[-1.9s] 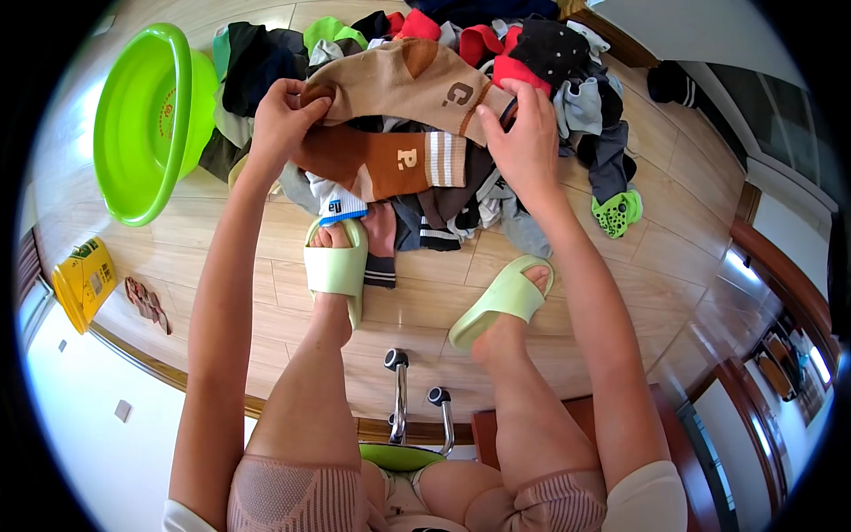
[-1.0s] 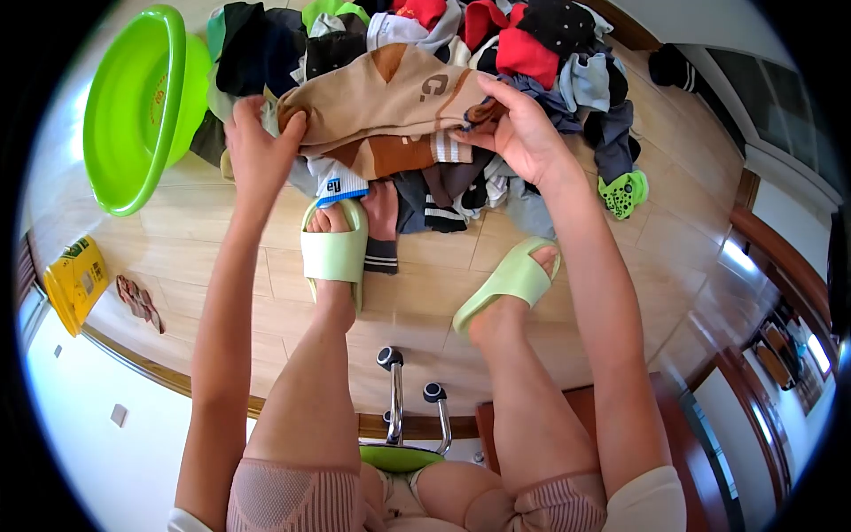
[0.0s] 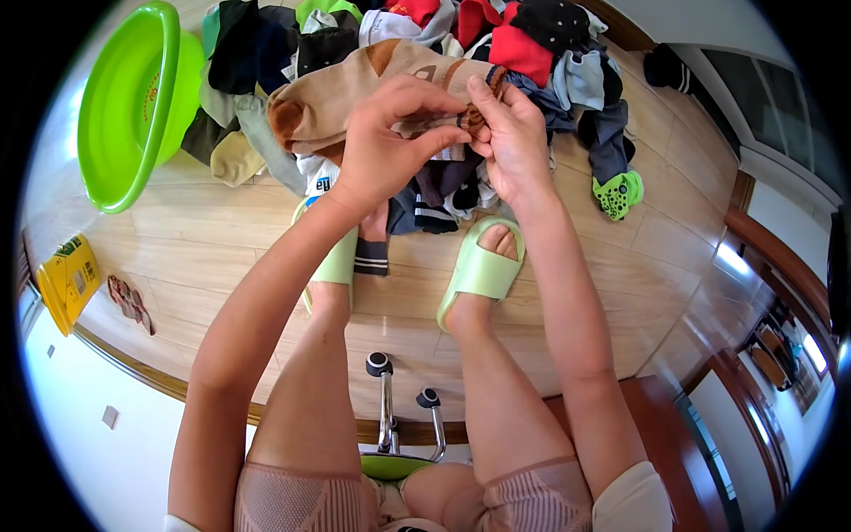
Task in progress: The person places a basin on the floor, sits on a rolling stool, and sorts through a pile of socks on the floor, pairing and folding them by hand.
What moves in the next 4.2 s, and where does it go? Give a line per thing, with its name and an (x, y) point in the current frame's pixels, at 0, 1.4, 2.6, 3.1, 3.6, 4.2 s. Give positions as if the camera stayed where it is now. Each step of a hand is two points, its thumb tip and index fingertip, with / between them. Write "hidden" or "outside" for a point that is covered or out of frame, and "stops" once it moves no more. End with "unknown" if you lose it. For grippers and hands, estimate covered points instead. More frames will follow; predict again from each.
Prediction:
tan pair of socks with letter C: (366, 85) (374, 99) (380, 106) (378, 102) (378, 102) (374, 141)
left hand: (461, 135)/(456, 107) (363, 169)/(359, 153) (308, 175)/(311, 173) (216, 218)/(205, 197) (303, 107)/(288, 98) (261, 151)/(271, 138)
right hand: (476, 79)/(473, 87) (450, 114)/(465, 100) (450, 123)/(461, 111) (459, 114)/(472, 109) (459, 105)/(471, 101) (516, 129)/(501, 122)

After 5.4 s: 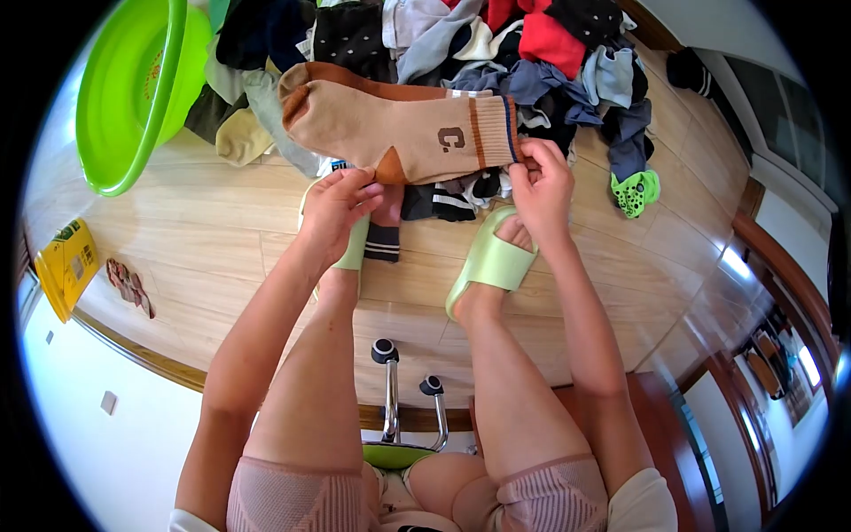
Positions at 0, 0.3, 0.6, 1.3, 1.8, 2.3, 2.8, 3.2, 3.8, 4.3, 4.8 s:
tan pair of socks with letter C: (399, 133) (398, 134) (385, 135) (371, 134) (366, 117) (359, 120) (374, 145) (386, 126) (368, 126) (331, 147) (276, 173)
left hand: (362, 171)/(369, 173) (364, 176)/(368, 179) (368, 175)/(364, 179) (366, 157)/(357, 167) (386, 164)/(342, 90) (334, 139)/(335, 106) (341, 157)/(359, 128) (343, 130)/(337, 110) (300, 144)/(293, 134) (218, 239)/(197, 227) (271, 226)/(271, 171)
right hand: (520, 164)/(518, 153) (520, 166)/(516, 154) (478, 124)/(458, 100) (395, 134)/(401, 107) (364, 155)/(365, 119) (403, 119)/(411, 89) (415, 107)/(417, 89) (416, 115)/(406, 97) (385, 121)/(382, 94) (331, 152)/(341, 109) (286, 248)/(261, 187)

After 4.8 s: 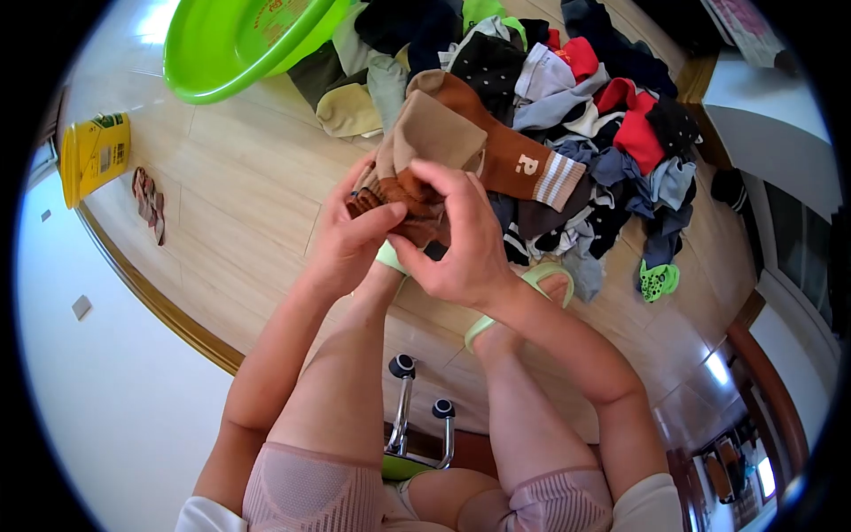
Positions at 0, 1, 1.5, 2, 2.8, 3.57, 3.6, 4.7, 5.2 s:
tan pair of socks with letter C: (423, 162) (425, 169) (449, 170) (438, 164) (427, 186) (385, 179) (385, 179) (390, 180) (393, 186)
left hand: (399, 207)/(402, 157) (394, 184)/(408, 176) (425, 182)/(436, 179) (382, 165)/(394, 161) (383, 147)/(412, 151) (360, 154)/(389, 147) (359, 155)/(388, 148) (395, 180)/(378, 140) (413, 210)/(391, 144)
right hand: (403, 233)/(418, 169) (403, 217)/(458, 154) (445, 194)/(466, 172) (506, 154)/(473, 145) (453, 170)/(439, 184) (416, 208)/(432, 195) (416, 208)/(432, 196) (420, 246)/(416, 238) (406, 202)/(408, 178)

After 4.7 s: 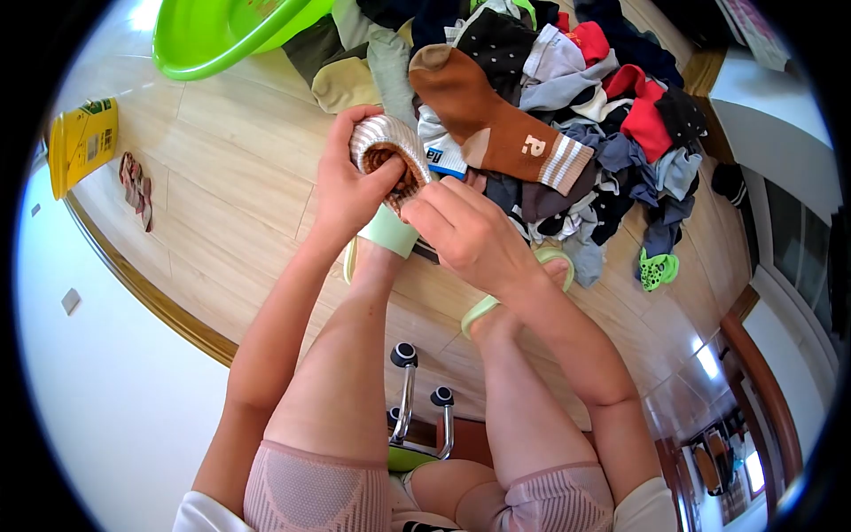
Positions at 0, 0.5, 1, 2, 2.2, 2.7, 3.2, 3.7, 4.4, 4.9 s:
tan pair of socks with letter C: (391, 157) (395, 164) (403, 161) (259, 52) outside outside stops
red sock with flower and love print: (646, 124) (646, 124) (646, 124) (646, 124) (646, 124) (646, 124) (646, 124) (646, 124) (629, 100) (517, 109)
black sock with white dots: (681, 116) (681, 116) (681, 116) (681, 116) (681, 116) (681, 116) (702, 151) (705, 158) (696, 155) (696, 155)
left hand: (398, 156)/(381, 114) (419, 188)/(396, 117) (407, 176)/(397, 112) (208, 34)/(236, 19) (194, 6)/(240, 2) (471, 159)/(511, 113) (480, 151)/(528, 117) (481, 150)/(530, 116) (509, 59)/(551, 93) (481, 134)/(482, 128)
right hand: (425, 226)/(422, 218) (413, 179)/(415, 152) (424, 151)/(425, 143) (456, 120)/(457, 108) (500, 130)/(506, 121) (579, 126)/(584, 117) (677, 146)/(701, 146) (669, 145)/(677, 158) (605, 132)/(614, 129) (597, 115)/(619, 108)

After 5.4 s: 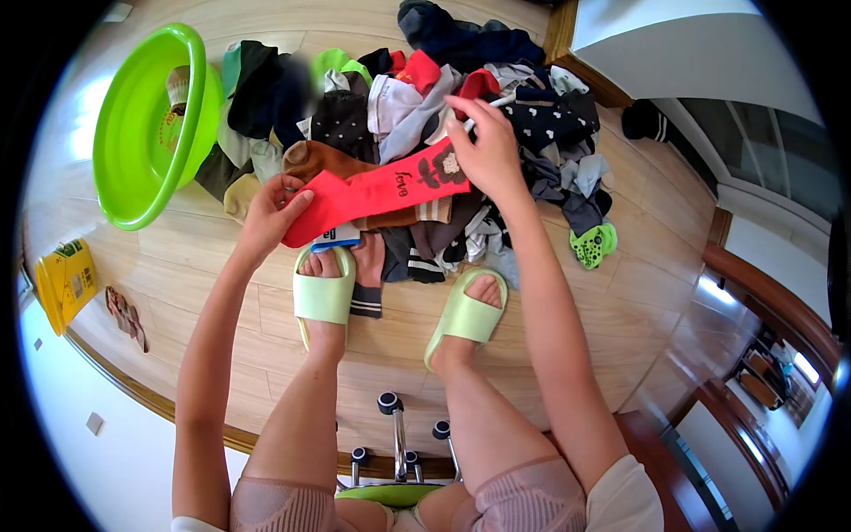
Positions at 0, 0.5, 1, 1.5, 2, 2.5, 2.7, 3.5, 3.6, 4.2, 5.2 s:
red sock with white rabbit: (477, 85) (477, 85) (535, 73) (366, 106) (338, 113) (315, 127) (344, 125) (292, 119) (292, 120) (289, 106) (287, 123)
plain red sock: hidden hidden hidden hidden hidden hidden hidden (430, 96) (433, 96) (524, 76) (494, 108)
light grey sock: (418, 117) (418, 117) (418, 117) (418, 117) (399, 61) (291, 102) (353, 75) stops
white and navy sock: (456, 122) (456, 122) (456, 122) (469, 113) (483, 104) (468, 92) (412, 92) (515, 112) (515, 112) (515, 112) hidden
left hand: (308, 192)/(304, 189) (300, 199)/(300, 200) (296, 198)/(297, 201) (292, 198)/(294, 201) (301, 194)/(302, 195) (306, 199)/(305, 192) (306, 193)/(315, 163) (328, 138)/(313, 100) (328, 138)/(313, 100) (307, 129)/(293, 106) (264, 145)/(281, 134)
right hand: (448, 125)/(452, 103) (519, 85)/(511, 64) (637, 93)/(607, 67) (451, 80)/(432, 54) (387, 105)/(394, 70) (338, 109)/(356, 58) (406, 118)/(422, 77) (448, 117)/(456, 86) (453, 111)/(466, 90) (592, 77)/(577, 57) (354, 146)/(357, 121)

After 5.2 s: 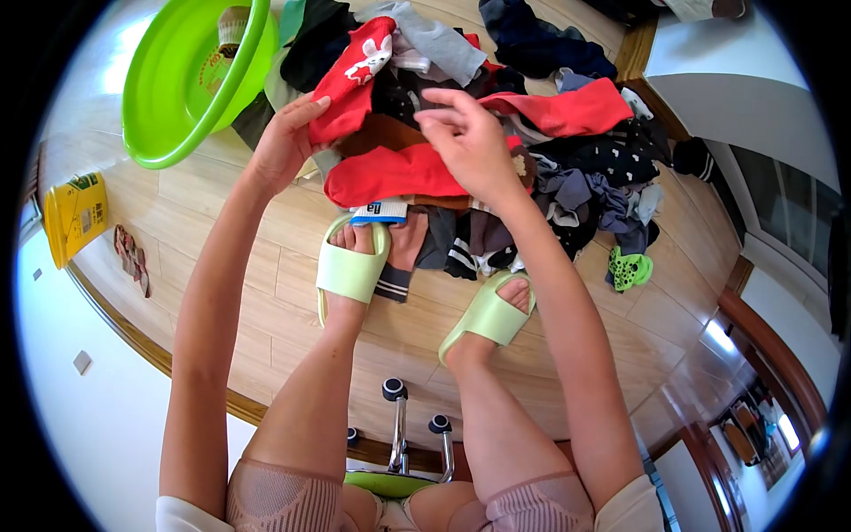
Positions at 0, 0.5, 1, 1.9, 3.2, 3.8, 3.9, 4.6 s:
red sock with flower and love print: (406, 173) (406, 173) (406, 173) (444, 135) (428, 151) (428, 151) (428, 151) (462, 141)
red sock with white rabbit: (351, 82) (369, 147) (372, 104) stops
red sock with flower and love print: hidden hidden hidden (477, 217) (509, 218) (487, 220) stops
left hand: (324, 100)/(342, 92) (341, 133)/(362, 131) (302, 113)/(300, 96) (398, 183)/(423, 140) (444, 221)/(448, 209) (442, 208)/(445, 201) (440, 207)/(444, 200) (453, 178)/(460, 166)
right hand: (426, 120)/(431, 96) (424, 104)/(406, 94) (490, 107)/(507, 88) (492, 215)/(493, 217) (563, 217)/(568, 201) (509, 163)/(518, 156) (509, 161)/(516, 159) (504, 166)/(518, 163)

